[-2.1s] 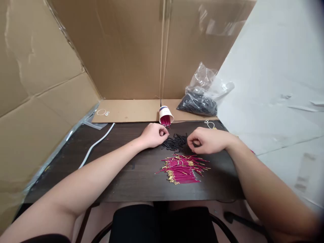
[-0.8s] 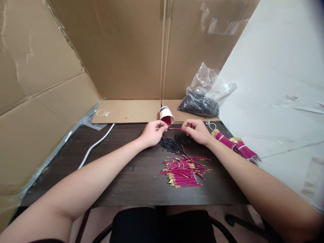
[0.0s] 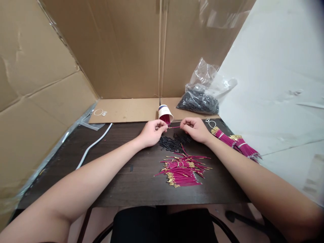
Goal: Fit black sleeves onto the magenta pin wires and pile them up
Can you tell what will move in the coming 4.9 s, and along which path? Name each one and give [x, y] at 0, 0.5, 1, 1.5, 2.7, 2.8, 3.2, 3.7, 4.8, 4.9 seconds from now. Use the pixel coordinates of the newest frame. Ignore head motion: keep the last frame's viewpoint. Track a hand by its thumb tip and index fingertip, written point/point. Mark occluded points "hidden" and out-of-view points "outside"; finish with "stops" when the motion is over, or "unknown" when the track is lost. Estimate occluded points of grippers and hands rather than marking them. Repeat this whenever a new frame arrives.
magenta pin wire: [183, 148] [183, 148] [183, 148] [183, 148] [183, 148] [183, 148] [184, 149] [195, 147] [177, 121] [178, 120]
black sleeve: hidden hidden hidden hidden hidden hidden hidden [170, 136] [167, 128] [167, 127]
left hand: [167, 127]/[166, 128] [166, 127]/[167, 128] [168, 128]/[168, 129] [168, 129]/[168, 129] [168, 133]/[169, 132] [170, 133]/[174, 133] [171, 138]/[176, 136] [170, 138]/[170, 138] [166, 128]/[166, 130] [166, 127]/[167, 129]
right hand: [181, 127]/[182, 130] [181, 127]/[182, 130] [180, 129]/[180, 131] [180, 129]/[180, 132] [182, 131]/[181, 130] [185, 135]/[183, 135] [188, 152]/[182, 157] [195, 143]/[191, 146] [181, 123]/[180, 126] [182, 119]/[182, 122]

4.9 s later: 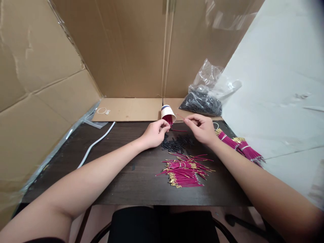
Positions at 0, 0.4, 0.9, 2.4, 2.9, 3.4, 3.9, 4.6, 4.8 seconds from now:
magenta pin wire: [181, 121] [181, 123] [181, 124] [177, 128] stops
left hand: [168, 127]/[169, 129] [170, 129]/[173, 128] [171, 130]/[173, 130] [172, 130]/[173, 130] [172, 130]/[173, 130] [173, 130]/[173, 130] [172, 128]/[172, 130] [175, 130]/[174, 131] [175, 130]/[173, 131]
right hand: [185, 120]/[185, 123] [178, 125]/[178, 127] [177, 126]/[178, 127] [178, 125]/[181, 128] [177, 126]/[183, 130] [177, 127]/[180, 129] [180, 124]/[182, 126] [177, 126]/[179, 128] [179, 123]/[181, 127]

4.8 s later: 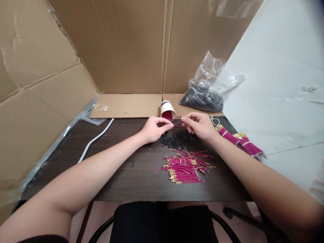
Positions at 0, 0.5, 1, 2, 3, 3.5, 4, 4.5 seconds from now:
magenta pin wire: hidden hidden hidden hidden [196, 156] [189, 141] [182, 128] [180, 130]
left hand: [175, 126]/[173, 128] [173, 124]/[172, 125] [164, 131]/[166, 127] [174, 135]/[182, 130] [173, 137]/[173, 138] [173, 137]/[173, 138] [173, 137]/[172, 138] [172, 130]/[170, 132]
right hand: [179, 119]/[182, 123] [181, 118]/[182, 125] [183, 124]/[183, 126] [195, 137]/[194, 138] [200, 157]/[199, 158] [192, 145]/[192, 146] [183, 130]/[182, 131] [183, 132]/[182, 133]

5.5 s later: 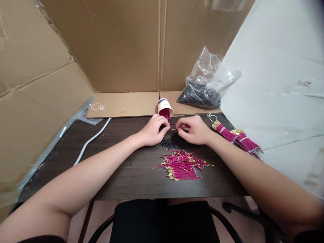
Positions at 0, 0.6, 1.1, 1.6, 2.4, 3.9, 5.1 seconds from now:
left hand: [169, 127]/[168, 130] [169, 128]/[168, 130] [169, 129]/[168, 131] [171, 129]/[169, 130] [171, 128]/[170, 129] [168, 125]/[168, 126] [160, 127]/[163, 124]

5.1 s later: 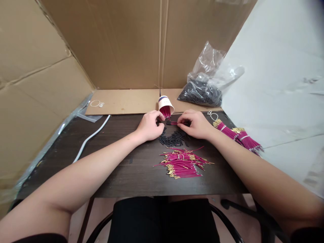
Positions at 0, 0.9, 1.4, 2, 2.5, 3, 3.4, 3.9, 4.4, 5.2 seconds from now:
magenta pin wire: hidden hidden hidden hidden hidden [185, 150] [192, 140] [179, 116] stops
black sleeve: hidden hidden hidden hidden [173, 128] [171, 125] [170, 124] stops
left hand: [160, 125]/[163, 122] [170, 129]/[170, 131] [169, 129]/[170, 131] [173, 128]/[171, 128] [174, 129]/[170, 132] [171, 126]/[170, 128] [170, 125]/[169, 127] stops
right hand: [180, 125]/[179, 126] [185, 129]/[185, 130] [187, 133]/[186, 134] [182, 130]/[182, 131] [176, 130]/[176, 131] [185, 151]/[190, 150] [186, 139]/[188, 140] [185, 106]/[188, 110] stops

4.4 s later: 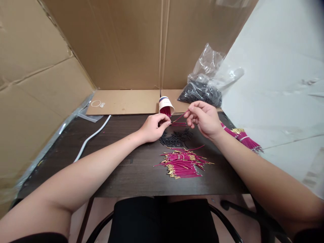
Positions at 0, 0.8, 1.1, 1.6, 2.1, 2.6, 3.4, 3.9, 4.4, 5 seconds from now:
magenta pin wire: [180, 117] [180, 118] [180, 118] [177, 116] [177, 116] [177, 116] [175, 121] [176, 123] [175, 124] [178, 123]
left hand: [170, 123]/[169, 125] [170, 123]/[170, 125] [171, 124]/[170, 126] [170, 120]/[169, 122] [170, 120]/[169, 121] [170, 120]/[169, 121] [168, 121]/[167, 124] [161, 125]/[166, 120] [164, 126]/[167, 123] [175, 140]/[174, 136]
right hand: [187, 106]/[190, 109] [187, 107]/[190, 110] [187, 107]/[190, 110] [184, 109]/[188, 112] [184, 111]/[190, 113] [184, 111]/[189, 113] [179, 122]/[181, 124] [180, 121]/[181, 123] [179, 123]/[180, 124] [197, 152]/[198, 150]

